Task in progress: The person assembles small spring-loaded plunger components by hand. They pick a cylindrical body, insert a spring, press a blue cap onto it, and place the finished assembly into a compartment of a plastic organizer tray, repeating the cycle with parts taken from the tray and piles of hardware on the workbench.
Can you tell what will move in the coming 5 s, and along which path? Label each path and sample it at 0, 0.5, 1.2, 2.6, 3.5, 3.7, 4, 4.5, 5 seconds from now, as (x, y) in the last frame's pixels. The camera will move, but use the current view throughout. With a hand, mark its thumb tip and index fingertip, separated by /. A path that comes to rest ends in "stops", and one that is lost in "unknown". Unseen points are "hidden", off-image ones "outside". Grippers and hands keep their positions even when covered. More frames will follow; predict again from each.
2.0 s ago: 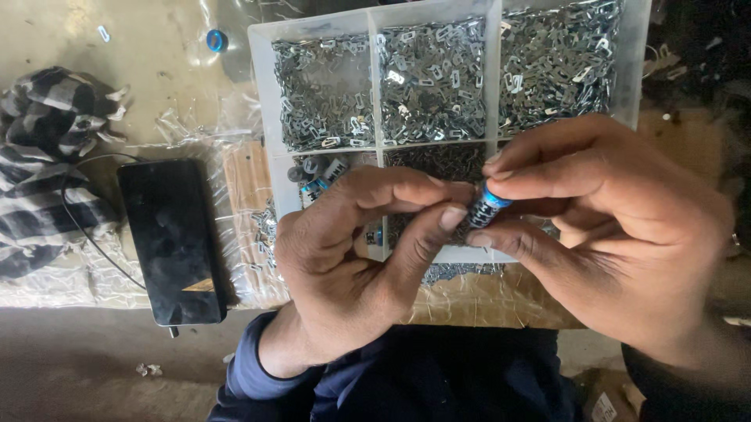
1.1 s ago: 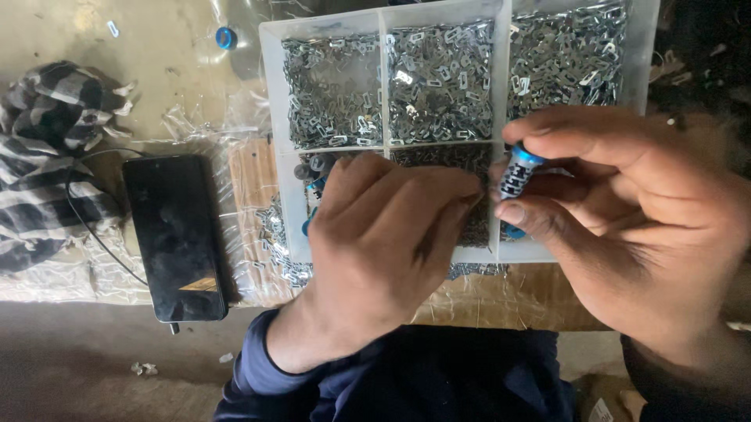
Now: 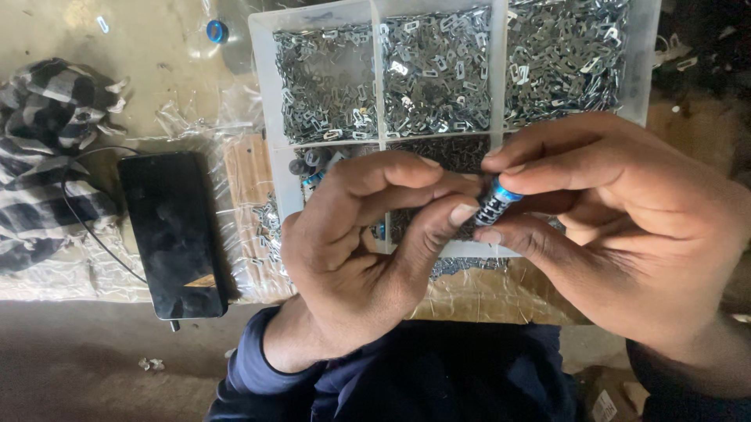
blue-capped slotted metal cylinder: (495, 204) (504, 200) (502, 195) (510, 178) (509, 207) (503, 198) (514, 164) (510, 173) (497, 191)
left hand: (460, 208)/(421, 169) (479, 222)/(431, 188) (461, 207)/(442, 176) (474, 189)/(453, 171) (480, 218)/(437, 201) (497, 218)/(451, 186) (440, 197)/(459, 172) (447, 200)/(455, 179) (462, 215)/(458, 202)
right hand: (509, 213)/(518, 169) (504, 212)/(517, 180) (512, 208)/(525, 163) (510, 198)/(526, 144) (507, 225)/(526, 184) (506, 211)/(516, 173) (521, 186)/(531, 116) (512, 193)/(516, 134) (508, 196)/(514, 157)

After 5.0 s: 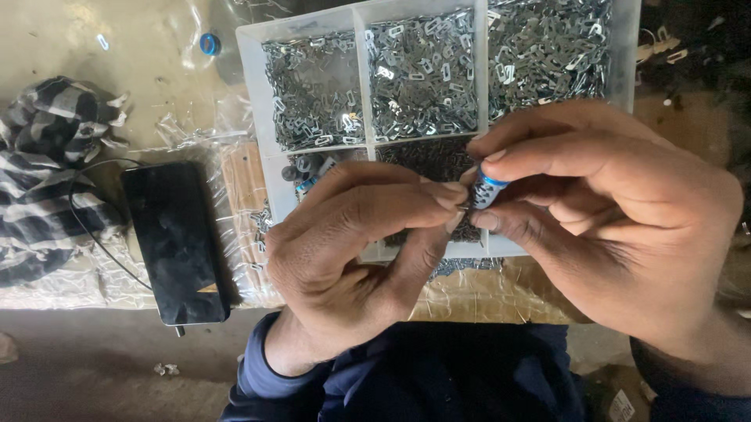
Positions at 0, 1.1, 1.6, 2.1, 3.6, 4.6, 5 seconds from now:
blue-capped slotted metal cylinder: (487, 190) (491, 142) (579, 351) (538, 352) (623, 385) (517, 362) (509, 355)
left hand: (452, 215)/(446, 202) (428, 208)/(433, 189) (641, 80)/(640, 77) outside (558, 315)/(577, 257) (460, 325)/(457, 321) (489, 371)/(500, 367)
right hand: (498, 194)/(501, 156) (499, 172)/(499, 120) (564, 370)/(590, 334) (530, 373)/(552, 341) (598, 411)/(647, 374) (507, 384)/(522, 336) (507, 381)/(514, 337)

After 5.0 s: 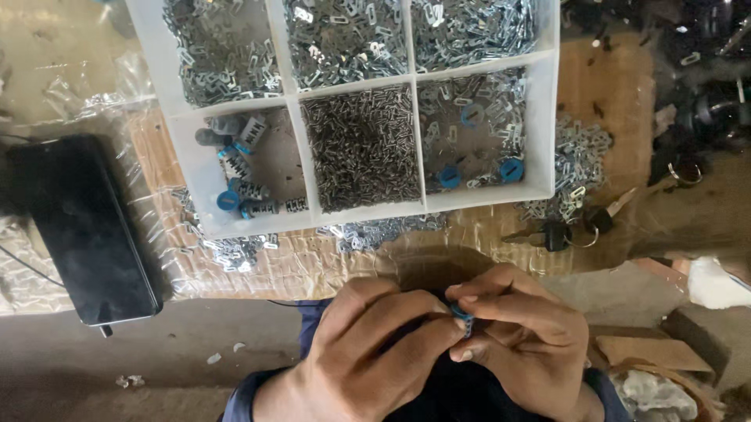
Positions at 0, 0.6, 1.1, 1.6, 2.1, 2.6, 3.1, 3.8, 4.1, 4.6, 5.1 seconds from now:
blue-capped slotted metal cylinder: (462, 319) (500, 330) (478, 340) (467, 339) (439, 328) (442, 322) (414, 316) (415, 326) (415, 317) (372, 348) (427, 335)
left hand: (440, 335)/(448, 328) (428, 289)/(426, 251) (409, 299)/(423, 278) (417, 296)/(424, 278) (267, 279)/(258, 278) (416, 335)/(404, 330) (388, 333)/(382, 323) (318, 303)/(311, 288) (397, 342)/(387, 339) (367, 354)/(351, 314) (333, 301)/(325, 303)
right hand: (462, 344)/(467, 301) (495, 357)/(506, 306) (467, 360)/(481, 310) (457, 364)/(470, 317) (434, 353)/(440, 305) (437, 346)/(445, 298) (414, 339)/(416, 295) (418, 351)/(414, 291) (423, 341)/(422, 291) (389, 381)/(370, 333) (427, 356)/(430, 309)

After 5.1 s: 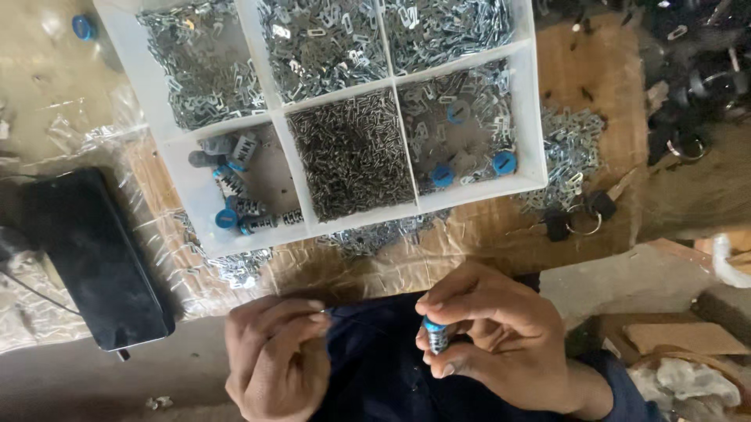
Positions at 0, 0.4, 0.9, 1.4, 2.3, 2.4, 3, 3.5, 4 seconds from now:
blue-capped slotted metal cylinder: (437, 335) (432, 330) (456, 336) (521, 330) (541, 334) (525, 317) (489, 332) (559, 325) (474, 321)
left hand: (339, 309)/(330, 312) (424, 332)/(415, 333) (422, 332)/(421, 310) (472, 278)/(483, 237) (453, 296)/(464, 270) (441, 300)/(453, 285) (477, 366)/(482, 353) (475, 283)/(480, 259) (475, 344)/(471, 336)
right hand: (438, 357)/(436, 309) (436, 354)/(434, 307) (458, 366)/(453, 315) (513, 361)/(530, 301) (526, 359)/(550, 313) (513, 349)/(535, 301) (489, 361)/(489, 315) (551, 343)/(573, 298) (475, 353)/(479, 305)

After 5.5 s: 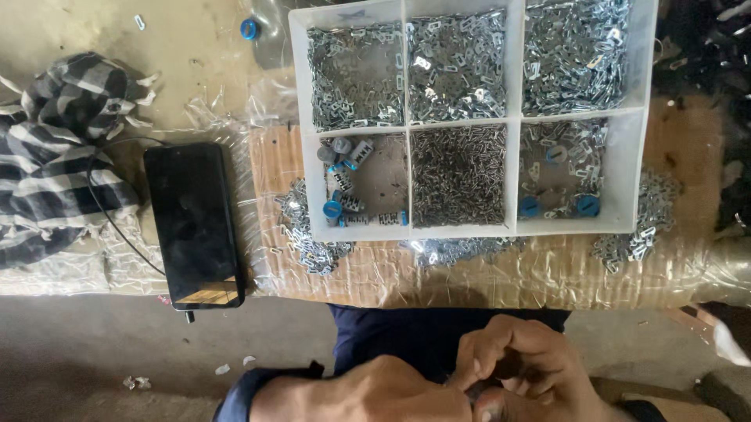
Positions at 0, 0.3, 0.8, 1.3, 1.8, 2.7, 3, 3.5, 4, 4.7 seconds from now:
blue-capped slotted metal cylinder: (359, 154) (359, 154) (359, 154) (366, 167) (373, 183) (507, 159) (503, 170) (499, 183) (508, 154) (498, 175)
left hand: outside/(444, 421) outside/(482, 417) outside (349, 173)/(351, 143) (366, 179)/(385, 145) (477, 191)/(473, 169) (482, 192)/(474, 175) (483, 195)/(474, 178) (475, 174)/(462, 160) (476, 191)/(472, 165)
right hand: (480, 394)/(489, 368) (517, 385)/(514, 361) (499, 404)/(493, 355) (555, 319)/(564, 272) (509, 168)/(495, 129) (517, 184)/(518, 138) (512, 188)/(515, 139) (509, 203)/(512, 168) (516, 177)/(520, 123) (511, 195)/(512, 153)

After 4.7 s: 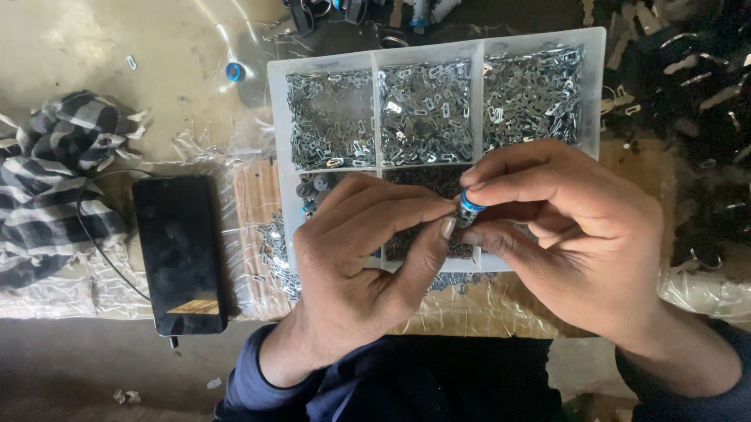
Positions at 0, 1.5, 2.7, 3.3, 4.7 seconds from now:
blue-capped slotted metal cylinder: (468, 210) (484, 186) (486, 186) (476, 218) (486, 195)
left hand: (446, 227)/(441, 203) (438, 208)/(428, 198) (444, 214)/(436, 202) (451, 228)/(433, 230) (450, 209)/(445, 195)
right hand: (480, 229)/(479, 192) (487, 211)/(487, 161) (479, 205)/(481, 157) (473, 235)/(483, 207) (483, 216)/(495, 170)

